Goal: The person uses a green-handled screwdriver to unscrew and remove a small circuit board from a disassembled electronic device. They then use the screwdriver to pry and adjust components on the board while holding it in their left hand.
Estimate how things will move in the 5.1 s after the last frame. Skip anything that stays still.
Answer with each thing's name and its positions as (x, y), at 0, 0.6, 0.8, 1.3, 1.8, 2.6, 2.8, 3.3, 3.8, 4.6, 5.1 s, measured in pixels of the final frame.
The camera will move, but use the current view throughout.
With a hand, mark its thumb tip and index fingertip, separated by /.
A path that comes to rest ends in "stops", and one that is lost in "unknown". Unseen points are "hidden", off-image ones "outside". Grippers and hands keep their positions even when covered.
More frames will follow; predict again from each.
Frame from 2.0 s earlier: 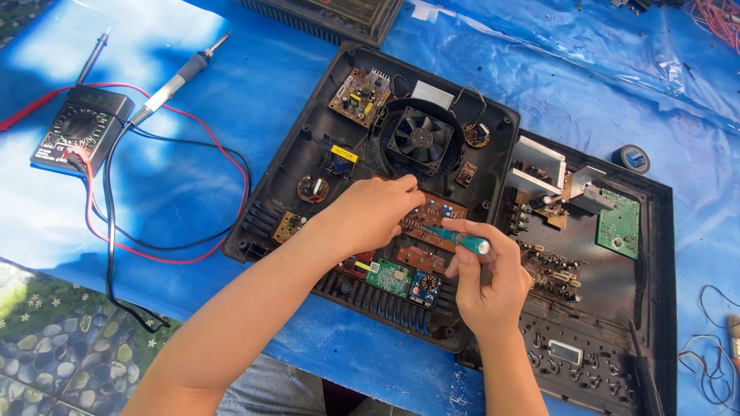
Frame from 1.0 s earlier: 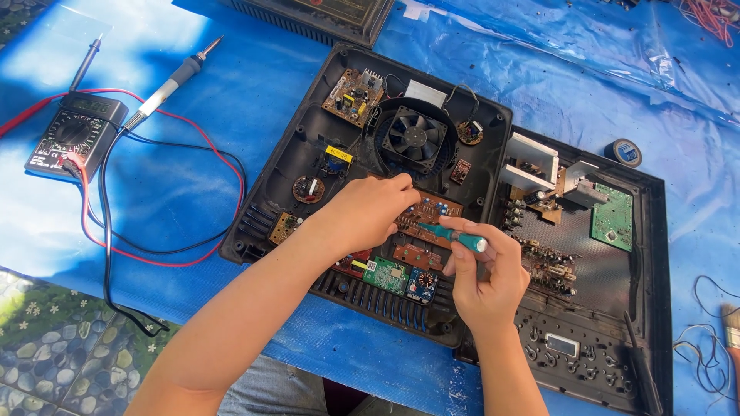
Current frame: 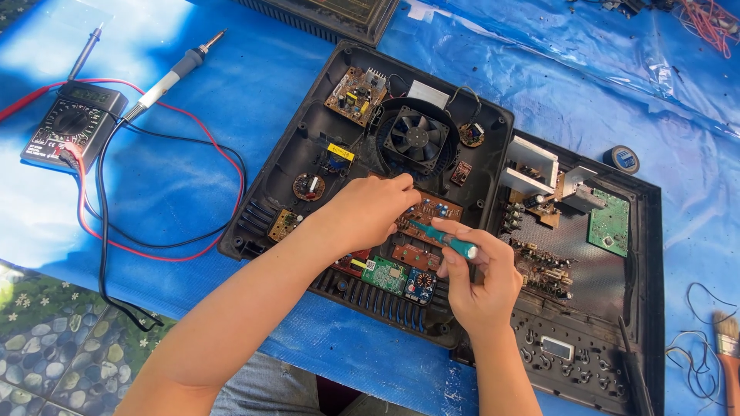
right hand: (452, 246)/(462, 235) (442, 247)/(452, 234) (446, 246)/(456, 237) (435, 248)/(448, 235) (441, 247)/(454, 236) (447, 245)/(459, 236) (447, 245)/(461, 235) (450, 244)/(464, 235) (455, 245)/(470, 233) (463, 246)/(479, 232) (464, 241)/(476, 227)

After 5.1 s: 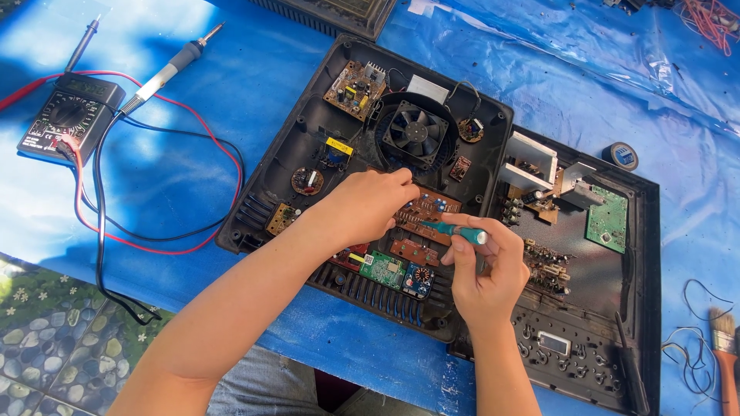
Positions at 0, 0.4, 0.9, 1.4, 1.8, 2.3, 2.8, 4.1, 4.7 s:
green-handled screwdriver: (454, 230) (461, 232) (464, 229) (467, 232) (454, 231) (450, 233) (563, 259) outside (552, 404)
left hand: (388, 221)/(409, 197) (387, 222)/(409, 196) (388, 222)/(409, 197) (388, 221)/(408, 197) (389, 222)/(408, 197) (395, 225)/(413, 195) (393, 228)/(410, 198) (411, 223)/(415, 196) (452, 168)/(454, 154)
right hand: (461, 235)/(473, 221) (474, 239)/(482, 219) (476, 237)/(483, 217) (479, 238)/(489, 218) (454, 234)/(465, 221) (438, 236)/(453, 225) (582, 278)/(583, 241) outside (560, 408)/(547, 375)

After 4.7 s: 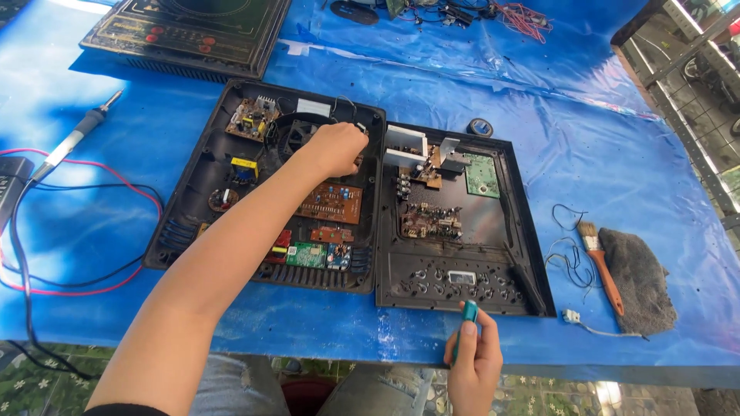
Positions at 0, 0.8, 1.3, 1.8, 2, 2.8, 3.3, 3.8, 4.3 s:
green-handled screwdriver: (466, 322) (502, 270) (424, 100) (416, 101) (413, 114) (413, 127) (412, 117) (404, 136) (392, 122)
small brown circuit board: (358, 161) (313, 88) (286, 36) (298, 42) (291, 34) (285, 40) (295, 50) (272, 62) hidden
left hand: (353, 167)/(351, 156) (290, 91)/(337, 37) (260, 27)/(292, 31) (277, 38)/(307, 39) (284, 50)/(298, 28) (282, 54)/(292, 36) (294, 59)/(305, 43) (262, 75)/(277, 54) (310, 131)/(321, 98)
right hand: (469, 321)/(459, 303) (530, 225)/(474, 256) (456, 105)/(480, 97) (440, 113)/(466, 105) (423, 139)/(438, 112) (419, 134)/(426, 135) (422, 132)/(438, 114) (415, 155)/(424, 131) (398, 142)/(414, 117)

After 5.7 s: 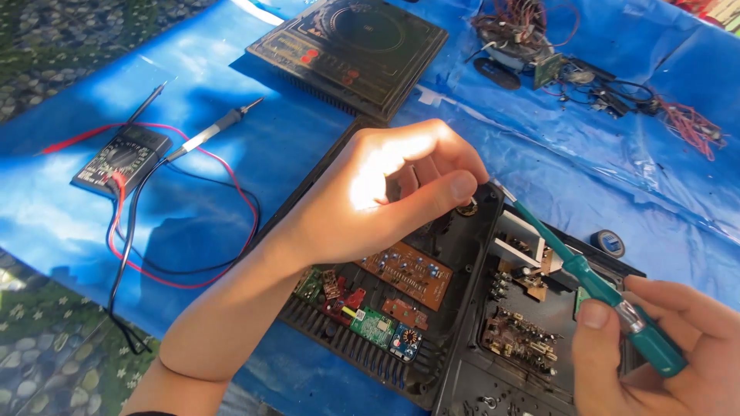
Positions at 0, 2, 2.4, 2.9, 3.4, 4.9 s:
green-handled screwdriver: (587, 277) (661, 338) (666, 337) (667, 332) (664, 337) (672, 346)
small brown circuit board: hidden (520, 224) (527, 227) (527, 236) (530, 248) (523, 240)
left hand: (475, 182)/(481, 186) (501, 221)/(518, 190) (510, 232)/(538, 215) (513, 244)/(539, 225) (513, 242)/(549, 238) (505, 233)/(544, 231)
right hand: (579, 301)/(647, 280) (731, 357)/(618, 343) outside/(627, 341) (723, 350)/(650, 342) (720, 351)/(653, 346) outside/(659, 357)

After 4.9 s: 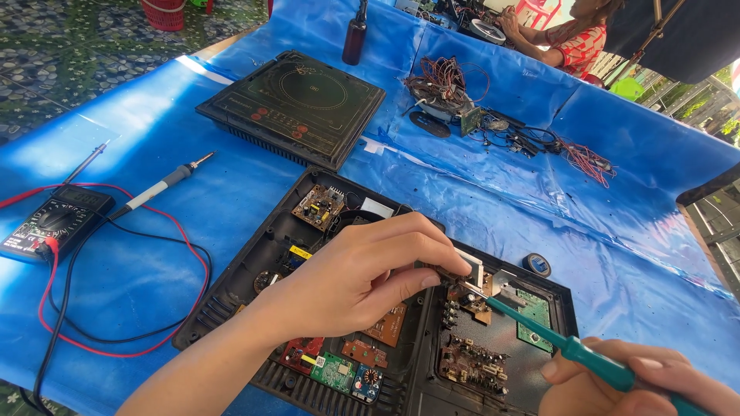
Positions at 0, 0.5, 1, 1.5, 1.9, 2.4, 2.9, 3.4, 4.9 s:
green-handled screwdriver: (584, 355) (584, 341) (578, 342) (580, 336) (581, 342) (586, 346) (582, 343) stops
small brown circuit board: (451, 280) (454, 285) (449, 281) (449, 284) (448, 282) (452, 288) (451, 284) (451, 276) (434, 261)
right hand: (633, 359)/(578, 366) (630, 359)/(658, 347) (619, 356)/(565, 337) (623, 362)/(615, 335) (641, 365)/(643, 349) (654, 367)/(655, 353) (642, 359)/(646, 347) (646, 364)/(650, 350) (633, 348)/(647, 356)

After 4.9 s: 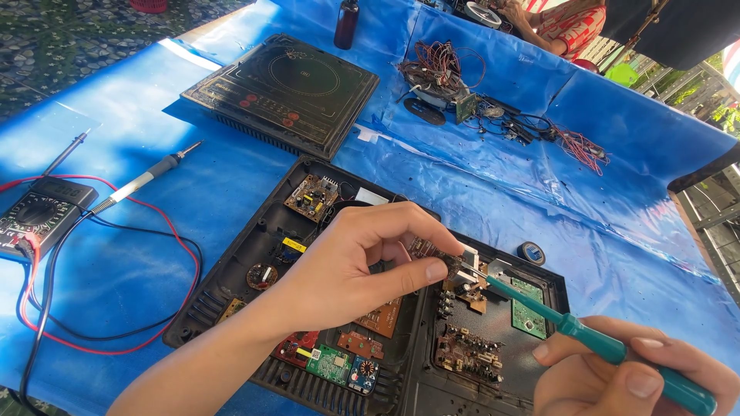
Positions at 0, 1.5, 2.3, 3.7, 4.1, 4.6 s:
green-handled screwdriver: (582, 333) (579, 345) (575, 352) (571, 358) stops
small brown circuit board: (432, 255) (433, 271) (430, 273) (432, 278) stops
left hand: (443, 265)/(459, 253) (458, 295)/(467, 264) (457, 300)/(462, 268) (458, 308)/(463, 271) stops
right hand: (633, 341)/(646, 348) (630, 371)/(598, 325) (626, 386)/(599, 336) (597, 387)/(593, 338) (603, 369)/(579, 343) (604, 389)/(597, 339)

